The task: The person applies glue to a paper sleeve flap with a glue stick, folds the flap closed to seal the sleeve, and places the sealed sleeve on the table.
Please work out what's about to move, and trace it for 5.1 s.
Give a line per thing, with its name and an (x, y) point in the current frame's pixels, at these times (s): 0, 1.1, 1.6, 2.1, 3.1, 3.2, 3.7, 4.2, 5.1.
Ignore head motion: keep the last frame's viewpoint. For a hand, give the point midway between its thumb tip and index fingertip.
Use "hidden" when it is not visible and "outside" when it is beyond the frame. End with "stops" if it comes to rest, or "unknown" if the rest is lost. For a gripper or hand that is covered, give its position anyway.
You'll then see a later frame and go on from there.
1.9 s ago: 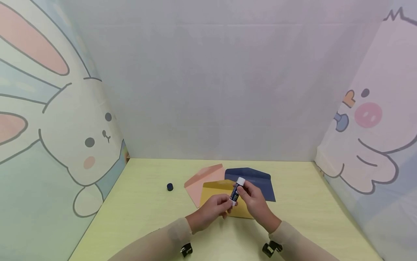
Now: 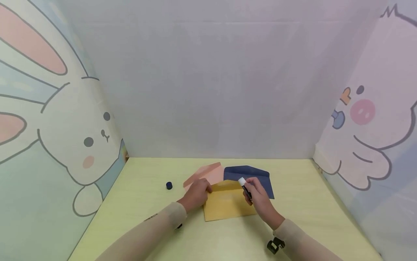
dark blue and white glue stick: (246, 188) (234, 193) (224, 194) (230, 194) (233, 190) (228, 191) (223, 195) (237, 195) (232, 192)
left hand: (209, 195) (215, 213) (214, 218) stops
right hand: (246, 185) (228, 199) (221, 201) (227, 202) (231, 198) (226, 199) (221, 202) (235, 203) (232, 200)

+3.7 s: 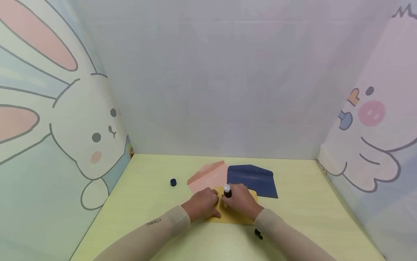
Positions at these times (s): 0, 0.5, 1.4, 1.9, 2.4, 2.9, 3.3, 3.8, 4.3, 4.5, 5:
dark blue and white glue stick: (227, 193) (240, 194) (236, 191) (228, 193) (242, 193) (245, 193) (258, 189) (269, 192) (272, 194) stops
left hand: (218, 216) (218, 216) (218, 217) (218, 216) (218, 216) (218, 216) (218, 216) (232, 204) (230, 216) (233, 206) (237, 207)
right hand: (225, 200) (238, 201) (235, 198) (226, 200) (240, 201) (243, 200) (253, 194) (263, 197) stops

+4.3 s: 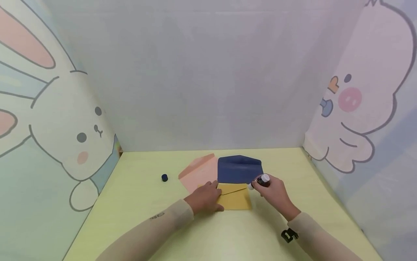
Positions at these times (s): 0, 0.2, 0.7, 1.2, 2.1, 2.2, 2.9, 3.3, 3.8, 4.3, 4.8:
left hand: (222, 206) (224, 196) (228, 196) (219, 192) (213, 192) (217, 193) (224, 196) (216, 194) (213, 193) (223, 195) (216, 195)

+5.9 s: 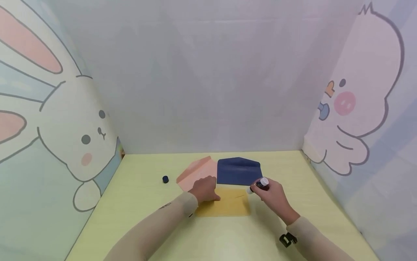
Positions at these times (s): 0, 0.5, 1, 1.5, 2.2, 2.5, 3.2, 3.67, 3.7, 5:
dark blue and white glue stick: (260, 185) (259, 184) (261, 183) (242, 173) (233, 173) (232, 174) (239, 174) (244, 173) (244, 173) (237, 172)
yellow envelope: (222, 203) (225, 223) stops
navy blue envelope: (239, 173) (239, 173) (239, 173) (238, 184) stops
left hand: (217, 198) (220, 215) (234, 189) (230, 197) (226, 195) stops
right hand: (254, 190) (253, 189) (256, 187) (240, 178) (231, 180) (231, 180) (238, 181) (243, 181) (243, 181) (236, 180)

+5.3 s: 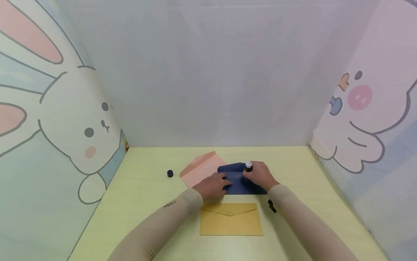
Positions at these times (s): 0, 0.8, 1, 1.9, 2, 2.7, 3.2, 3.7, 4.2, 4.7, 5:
dark blue and white glue stick: (248, 167) (241, 167) (237, 170) (244, 172) (245, 172) (265, 166) (270, 169) (272, 170) (272, 171) stops
left hand: (230, 190) (229, 190) (229, 190) (229, 190) (229, 190) (231, 188) (242, 179) (239, 188) (242, 181) stops
right hand: (248, 175) (239, 174) (234, 175) (241, 178) (243, 179) (261, 167) (267, 169) (268, 171) (269, 172) (268, 173) (265, 173)

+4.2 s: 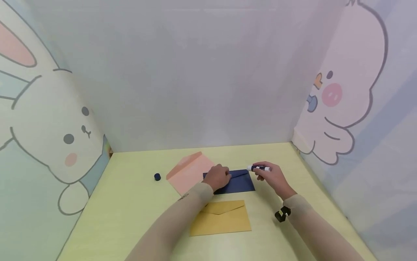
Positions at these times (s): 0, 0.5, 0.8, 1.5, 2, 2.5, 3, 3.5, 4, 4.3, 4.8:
left hand: (230, 179) (230, 181) (228, 181) (221, 178) (229, 179) (230, 181) (222, 179) (225, 177) (231, 181) (228, 180) (222, 176)

